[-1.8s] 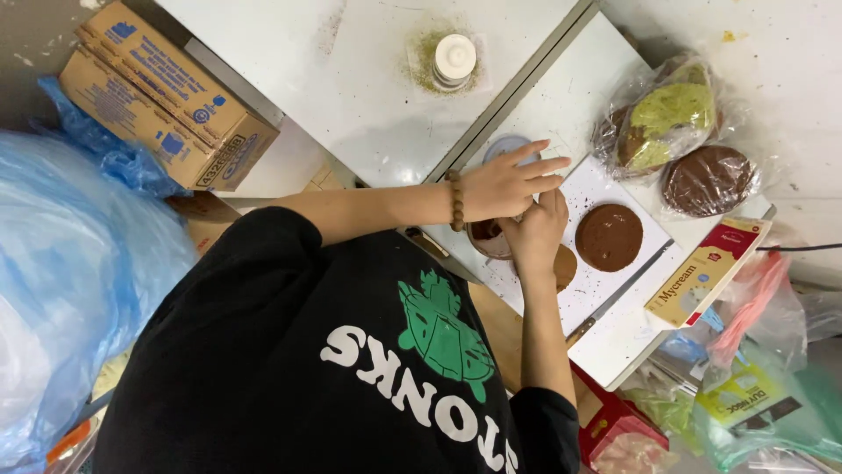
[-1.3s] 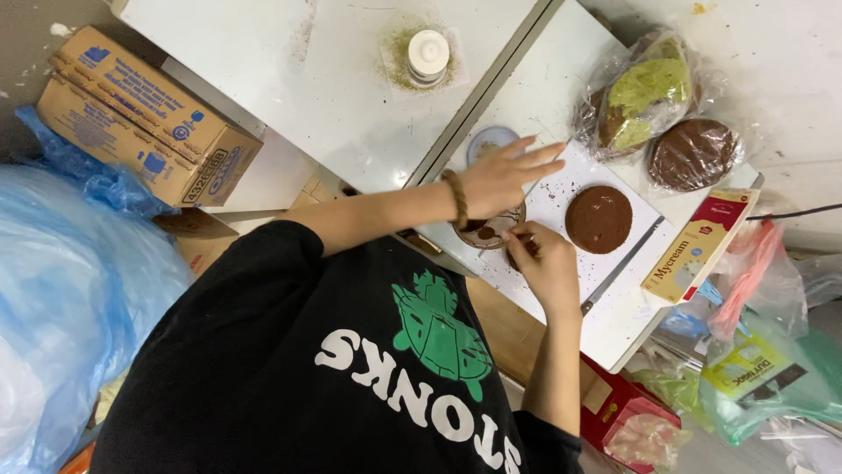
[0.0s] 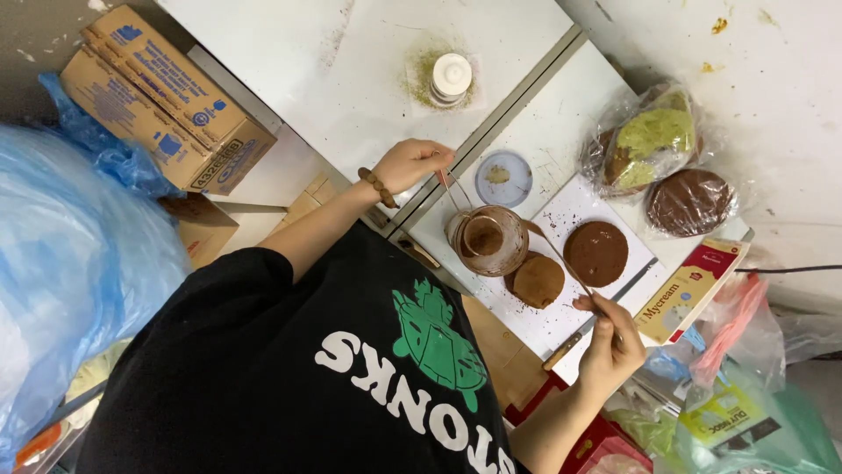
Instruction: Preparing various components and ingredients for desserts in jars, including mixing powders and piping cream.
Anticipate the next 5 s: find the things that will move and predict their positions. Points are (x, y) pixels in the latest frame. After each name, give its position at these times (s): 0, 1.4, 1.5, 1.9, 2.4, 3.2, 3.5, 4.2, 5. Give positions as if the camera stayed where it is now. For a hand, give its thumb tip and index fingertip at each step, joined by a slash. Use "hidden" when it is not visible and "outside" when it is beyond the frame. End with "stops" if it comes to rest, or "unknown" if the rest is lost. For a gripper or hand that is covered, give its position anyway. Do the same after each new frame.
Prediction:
small metal sieve: (479, 230) (526, 73) (526, 63) (522, 60) (519, 58) (513, 57) (510, 57) (527, 44) (507, 56)
long thin spoon: (563, 261) (546, 111) (543, 99) (544, 94) (540, 90) (539, 88) (538, 91) (548, 83) (538, 91)
left hand: (451, 154)/(454, 159) (458, 12)/(460, 51) (455, 7)/(459, 46) (451, 10)/(458, 48) (448, 11)/(453, 46) (437, 18)/(447, 51) (433, 19)/(445, 53) (450, 4)/(458, 39) (431, 20)/(440, 54)
right hand: (603, 312)/(599, 296) (554, 153)/(556, 136) (550, 145)/(551, 126) (549, 137)/(550, 117) (545, 133)/(549, 115) (549, 129)/(551, 110) (550, 124)/(551, 107) (562, 115)/(563, 99) (552, 126)/(553, 112)

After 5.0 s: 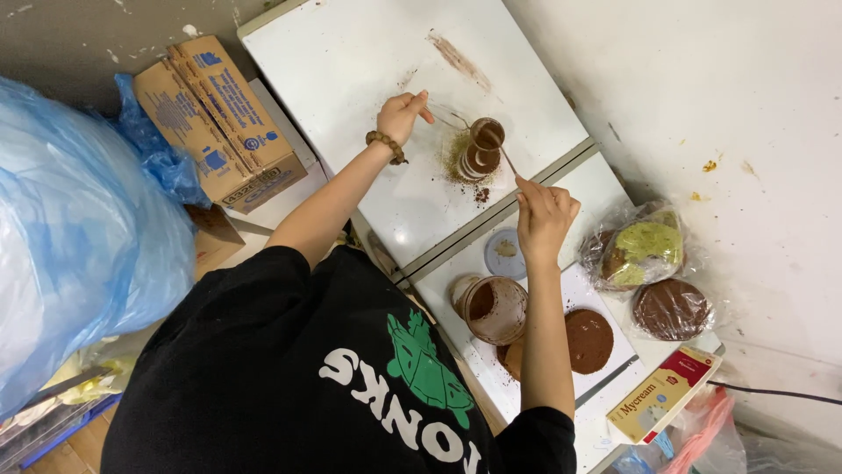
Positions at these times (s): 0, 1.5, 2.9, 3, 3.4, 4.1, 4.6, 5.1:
clear plastic cocoa powder jar: (493, 307) (493, 307) (482, 295) (483, 292) (469, 285) (576, 253) stops
grey-blue round lid: (507, 253) (507, 253) (500, 290) (503, 281) (492, 284) (614, 252) stops
small metal sieve: (483, 133) (472, 285) hidden hidden hidden hidden hidden hidden
long thin spoon: (508, 161) (523, 338) hidden hidden hidden hidden hidden hidden
cocoa-topped dessert jar: (480, 159) (480, 159) (480, 159) (480, 159) (480, 159) (500, 185) (491, 193) (563, 421)
left hand: (426, 91)/(427, 120) (504, 271)/(479, 257) (469, 308)/(527, 302) (481, 314)/(533, 293) (495, 301)/(517, 296) (486, 202)/(487, 149) (485, 212)/(490, 158) (509, 406)/(571, 389)
right hand: (516, 191)/(518, 180) (555, 355)/(553, 353) (463, 282)/(506, 274) (457, 276)/(496, 274) (460, 277)/(495, 266) (527, 272)/(583, 290) (428, 364)/(457, 374) (430, 442)/(446, 449)

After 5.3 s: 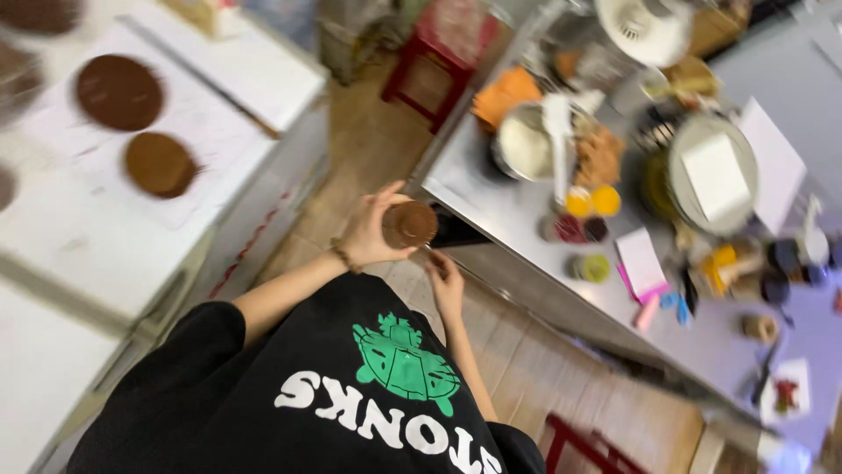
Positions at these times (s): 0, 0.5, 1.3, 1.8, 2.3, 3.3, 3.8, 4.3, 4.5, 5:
cocoa-topped dessert jar: (410, 224) (570, 258) (582, 241) (593, 219) stops
matcha-topped dessert jar: (591, 267) (591, 267) (623, 247) (631, 230) stops
clear plastic biscuit jar: (753, 253) (753, 253) (753, 253) (753, 253) (753, 253) (742, 228) (757, 299) (631, 240) (562, 211) (525, 202)
black screw lid: (781, 257) (781, 257) (781, 257) (781, 257) (781, 257) (761, 225) (814, 306) (648, 221) (579, 184) (496, 201)
left hand: (411, 247)/(398, 184) (540, 282)/(566, 241) (552, 266)/(553, 229) (552, 256)/(553, 219) (491, 207)/(486, 198) (642, 281)/(639, 274) (815, 275)/outside (664, 259)/(687, 220) (589, 216)/(543, 176) (504, 214)/(477, 191)
right hand: (428, 266)/(432, 253) (569, 284)/(596, 295) (591, 256)/(646, 257) (595, 263)/(645, 262) (642, 316)/(667, 317) (725, 218)/(776, 240) (713, 235)/(769, 212) (594, 270)/(581, 221) (541, 232)/(571, 185) (503, 229)/(530, 182)

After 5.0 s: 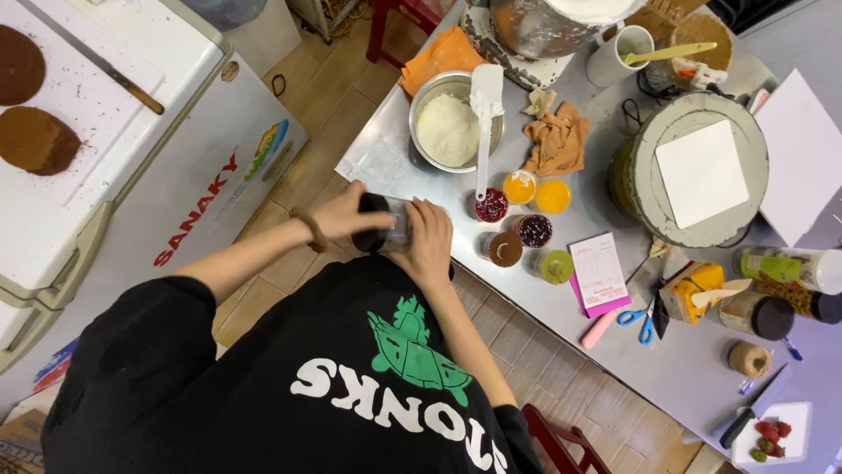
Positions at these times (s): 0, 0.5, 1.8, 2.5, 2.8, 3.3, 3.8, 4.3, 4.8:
clear plastic biscuit jar: (401, 226) (434, 207) (438, 216) (436, 197) stops
black screw lid: (370, 221) (367, 188) (401, 165) stops
brown rectangular biscuit: hidden hidden hidden (468, 322) (529, 349) (526, 286) (538, 292) (671, 338) (665, 335)
blue-handled scissors: (639, 320) (639, 320) (639, 320) (639, 320) (625, 298) (626, 312) (621, 341) (641, 351) (637, 347)
left hand: (384, 234)/(372, 201) (381, 203)/(364, 172) (429, 213)/(430, 206) (449, 321)/(468, 302) (478, 338)/(482, 337) (503, 253)/(507, 258) (521, 257)/(521, 255) (626, 313)/(622, 302) (623, 312)/(619, 299)
right hand: (387, 250)/(410, 204) (403, 226)/(453, 196) (413, 228)/(459, 195) (611, 305)/(610, 303) (633, 303)/(656, 313) (624, 318)/(640, 319) (607, 344)/(627, 346) (638, 379)/(608, 330) (631, 371)/(603, 325)

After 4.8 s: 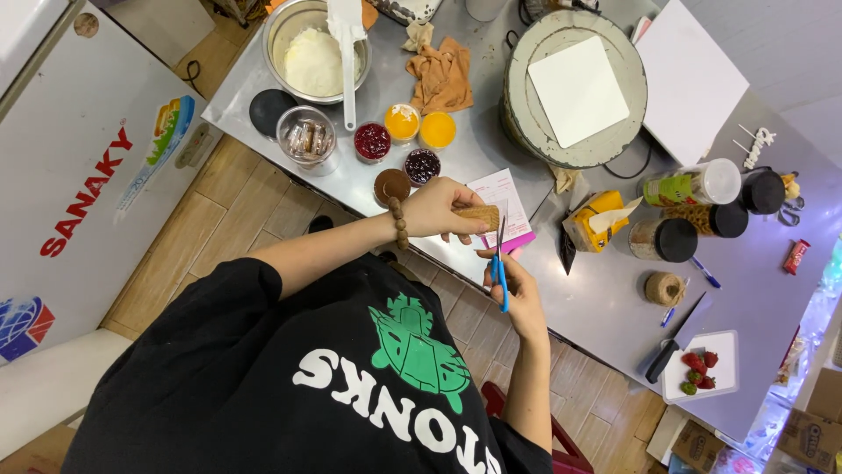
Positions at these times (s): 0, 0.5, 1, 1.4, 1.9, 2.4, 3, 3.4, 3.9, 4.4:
cocoa-topped dessert jar: (392, 187) (392, 187) (392, 187) (392, 187) (392, 187) (419, 188) (425, 144) stops
matcha-topped dessert jar: (445, 200) (445, 200) (445, 200) (445, 200) (445, 200) (461, 205) (463, 151) stops
clear plastic biscuit jar: (307, 137) (307, 137) (307, 137) (307, 137) (307, 137) (307, 137) (307, 137) (307, 137) (301, 154) (285, 132)
black screw lid: (271, 112) (271, 112) (271, 112) (271, 112) (271, 112) (271, 112) (271, 112) (262, 111) (282, 127) (291, 116)
brown rectangular biscuit: (479, 217) (481, 223) (433, 266) (334, 217) (387, 232) (396, 213) (386, 235) (418, 210) (412, 191) (412, 191)
blue-handled scissors: (500, 265) (498, 257) (564, 282) (568, 282) (549, 269) stops
left hand: (484, 229)/(487, 220) (482, 234)/(486, 228) (431, 282)/(438, 273) (342, 228)/(339, 214) (392, 249)/(396, 239) (398, 230)/(401, 220) (375, 239)/(367, 205) (273, 145)/(261, 101) (285, 165)/(306, 124) (313, 154)/(317, 99)
right hand: (493, 290)/(481, 256) (484, 276)/(483, 257) (542, 289)/(576, 281) (558, 285)/(602, 284) (501, 260)/(520, 241) (442, 217)/(475, 201) (388, 247)/(393, 229) (407, 211)/(421, 215) (305, 187)/(326, 162) (288, 171)/(342, 139)

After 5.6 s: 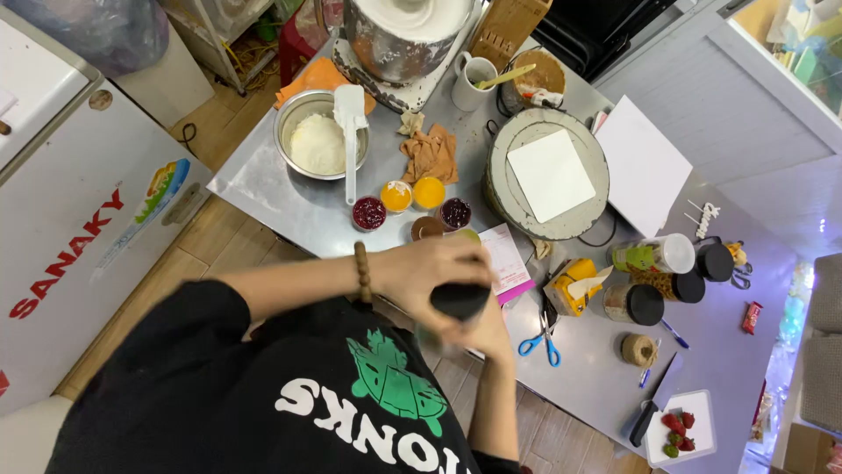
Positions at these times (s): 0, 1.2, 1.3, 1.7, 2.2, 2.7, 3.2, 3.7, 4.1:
clear plastic biscuit jar: (445, 327) (423, 362) (419, 351) (432, 356) (486, 300) (504, 349) (587, 350) stops
black screw lid: (459, 295) (434, 320) (438, 313) (442, 327) (490, 278) (541, 334) (617, 357) stops
brown rectangular biscuit: (407, 279) (407, 279) (407, 279) (407, 279) (407, 279) (407, 279) (405, 282) (445, 284) (466, 265)
left hand: (447, 332)/(489, 290) (414, 367)/(474, 346) (434, 348)/(479, 318) (437, 363)/(484, 335) (482, 331)/(513, 250) (467, 314)/(488, 288) (393, 295)/(396, 294) (420, 291)/(423, 288) (391, 273)/(403, 270)
right hand: (442, 330)/(466, 271) (425, 297)/(476, 253) (419, 294)/(473, 250) (440, 320)/(479, 260) (461, 298)/(527, 274) (521, 358)/(539, 330) (575, 350)/(600, 390) (464, 273)/(446, 273) (481, 270)/(474, 262)

